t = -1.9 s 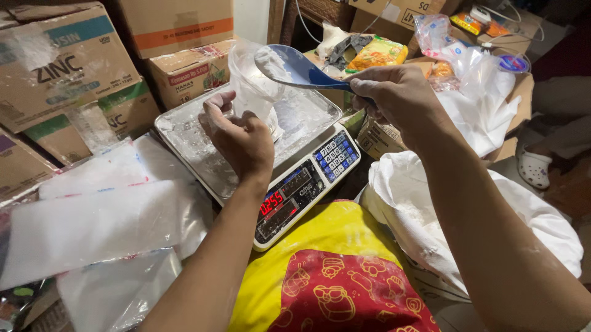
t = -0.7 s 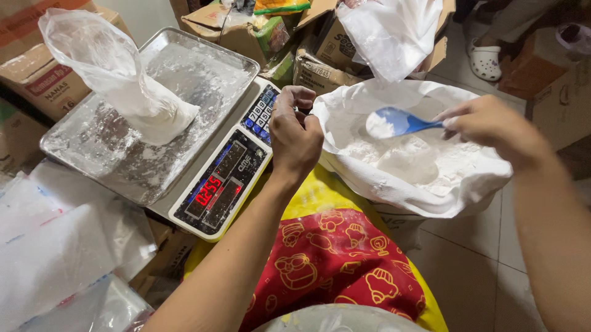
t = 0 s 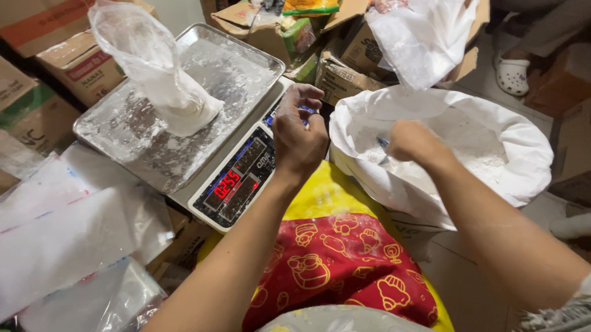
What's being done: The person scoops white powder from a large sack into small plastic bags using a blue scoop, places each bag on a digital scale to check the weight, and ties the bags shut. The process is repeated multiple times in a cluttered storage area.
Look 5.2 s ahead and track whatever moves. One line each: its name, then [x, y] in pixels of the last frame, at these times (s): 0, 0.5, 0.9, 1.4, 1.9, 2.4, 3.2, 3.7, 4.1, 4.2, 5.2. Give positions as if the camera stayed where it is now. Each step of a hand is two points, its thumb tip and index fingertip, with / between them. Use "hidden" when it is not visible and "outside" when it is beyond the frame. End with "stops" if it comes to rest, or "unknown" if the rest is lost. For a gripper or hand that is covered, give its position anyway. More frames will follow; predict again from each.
blue plastic scoop: [384, 145] [353, 161] stops
small clear plastic bag of white powder: [162, 78] [162, 78] [162, 78] [158, 81] [153, 81] [162, 85] [191, 117] [180, 123] [173, 146] [162, 159] [280, 240]
left hand: [311, 115]/[318, 94] [196, 76]/[199, 59] [97, 17]/[67, 39] [99, 43]/[95, 46] [80, 35]/[82, 36] [176, 81]/[133, 50] [174, 44]/[188, 25] [182, 55]/[202, 63] [175, 75]/[185, 98] [174, 97]/[183, 109] [151, 294]/[182, 287]
right hand: [394, 147]/[398, 144] [282, 92]/[276, 82] [140, 31]/[172, 16] [173, 42]/[161, 32] [157, 72]/[147, 20] [117, 36]/[120, 42] [148, 59]/[87, 20] [174, 72]/[174, 42] [181, 101]/[193, 58] [178, 118]/[195, 89] [307, 257]/[346, 233]

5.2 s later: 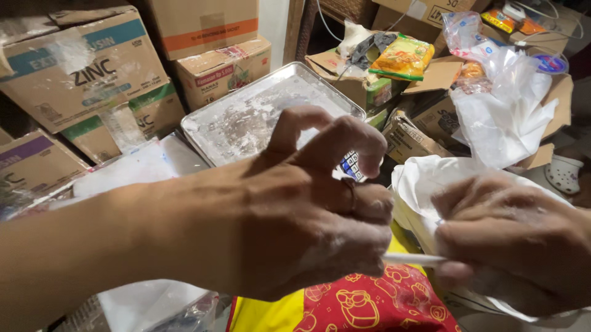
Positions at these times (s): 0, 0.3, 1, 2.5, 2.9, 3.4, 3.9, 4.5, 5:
small clear plastic bag of white powder: [406, 259] [387, 228] [476, 77] [291, 118] [288, 131] [281, 154] [280, 151] [280, 149] [277, 145]
left hand: [363, 268]/[379, 269] [351, 239]/[343, 235] unknown
right hand: [438, 278]/[473, 268] [411, 247]/[428, 236] [391, 45]/[380, 50] [317, 54]/[308, 62] [292, 76]/[287, 89] [285, 113]/[287, 104] [281, 105]/[279, 100] [281, 101]/[281, 99] [279, 109]/[299, 94]

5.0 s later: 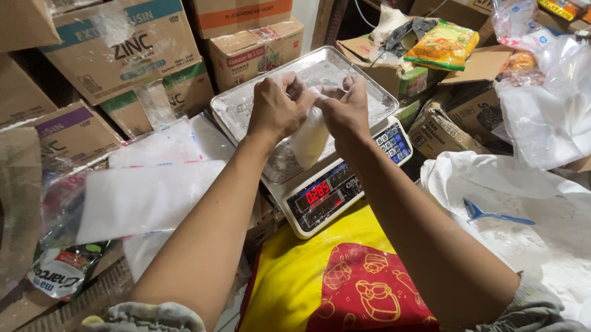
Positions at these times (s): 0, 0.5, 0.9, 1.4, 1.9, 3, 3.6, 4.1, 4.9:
small clear plastic bag of white powder: [310, 134] [312, 134] [313, 134] [311, 133] [311, 129] [315, 121] [312, 110] [319, 106] [338, 119]
left hand: [311, 90]/[302, 97] [312, 98]/[305, 102] [305, 98]/[308, 98] [310, 95]/[307, 96] [307, 81]/[302, 90] [320, 86]/[311, 85] [326, 65]/[315, 61] [318, 79]/[309, 51] [353, 48]/[361, 65]
right hand: [316, 96]/[338, 80] [321, 107]/[336, 86] [317, 98]/[337, 77] [318, 102]/[344, 84] [316, 104]/[325, 77] [323, 99]/[322, 86] [330, 77]/[332, 54] [321, 60]/[307, 49] [369, 42]/[360, 17]

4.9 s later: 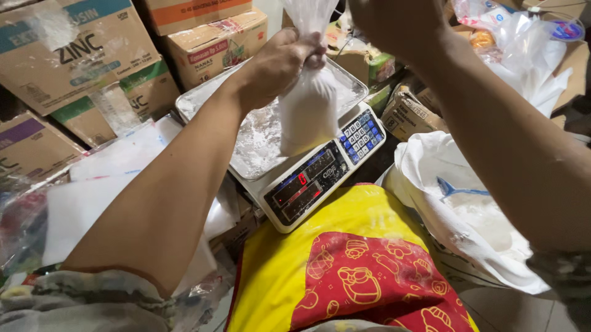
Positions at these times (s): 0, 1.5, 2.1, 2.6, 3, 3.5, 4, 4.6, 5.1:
small clear plastic bag of white powder: [308, 106] [339, 78] [350, 48] [302, 70] [298, 97] [292, 113] [287, 110] [279, 130] [278, 127]
left hand: [316, 33]/[326, 50] outside/[348, 1] [302, 22]/[305, 24] [296, 42]/[292, 43] [308, 44]/[316, 46] [301, 64]/[295, 59] [273, 86]/[280, 79] [266, 78]/[257, 60] [269, 83]/[253, 64]
right hand: [330, 25]/[319, 0] [367, 8]/[345, 11] [306, 72]/[300, 73] [311, 72]/[308, 66] [320, 49]/[315, 61] [306, 51]/[297, 58] [279, 89]/[285, 80] [280, 91]/[285, 84] [285, 90]/[279, 90]

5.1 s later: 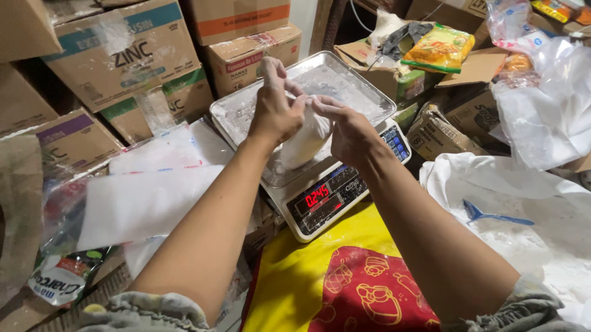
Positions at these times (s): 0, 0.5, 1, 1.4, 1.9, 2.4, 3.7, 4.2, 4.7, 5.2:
small clear plastic bag of white powder: [305, 138] [311, 137] [304, 142] [302, 140] [313, 137] [312, 130] [319, 144] [362, 109] outside outside
left hand: [299, 95]/[285, 75] [313, 105]/[310, 97] [310, 108]/[304, 109] [305, 96]/[298, 102] [304, 99]/[303, 103] [303, 112]/[304, 98] [325, 142]/[323, 138] [402, 155]/[401, 147] outside outside
right hand: [314, 102]/[308, 102] [321, 105]/[312, 97] [319, 119]/[311, 98] [311, 112]/[310, 108] [317, 100]/[323, 108] [306, 97]/[310, 109] [310, 103]/[288, 115] [383, 93]/[357, 104] outside/[575, 191] outside

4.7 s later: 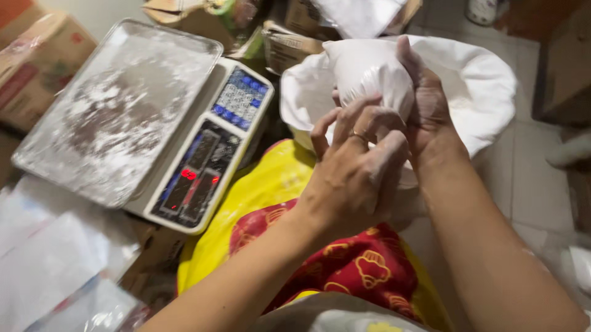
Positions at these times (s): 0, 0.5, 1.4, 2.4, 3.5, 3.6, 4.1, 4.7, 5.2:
small clear plastic bag of white powder: [371, 78] [489, 142] outside outside outside outside hidden hidden hidden
left hand: [396, 165]/[400, 148] [480, 155]/[478, 141] outside/[589, 291] [577, 243]/[569, 232] [407, 157]/[409, 150] [385, 149]/[386, 141] [282, 137]/[282, 132] [170, 187]/[168, 183] [67, 268]/[13, 280]
right hand: [407, 35]/[346, 62] [503, 124]/[478, 124] outside outside [516, 121]/[526, 119] [472, 100]/[482, 97] [286, 82]/[288, 69] [179, 179]/[180, 173] [87, 263]/[102, 250]

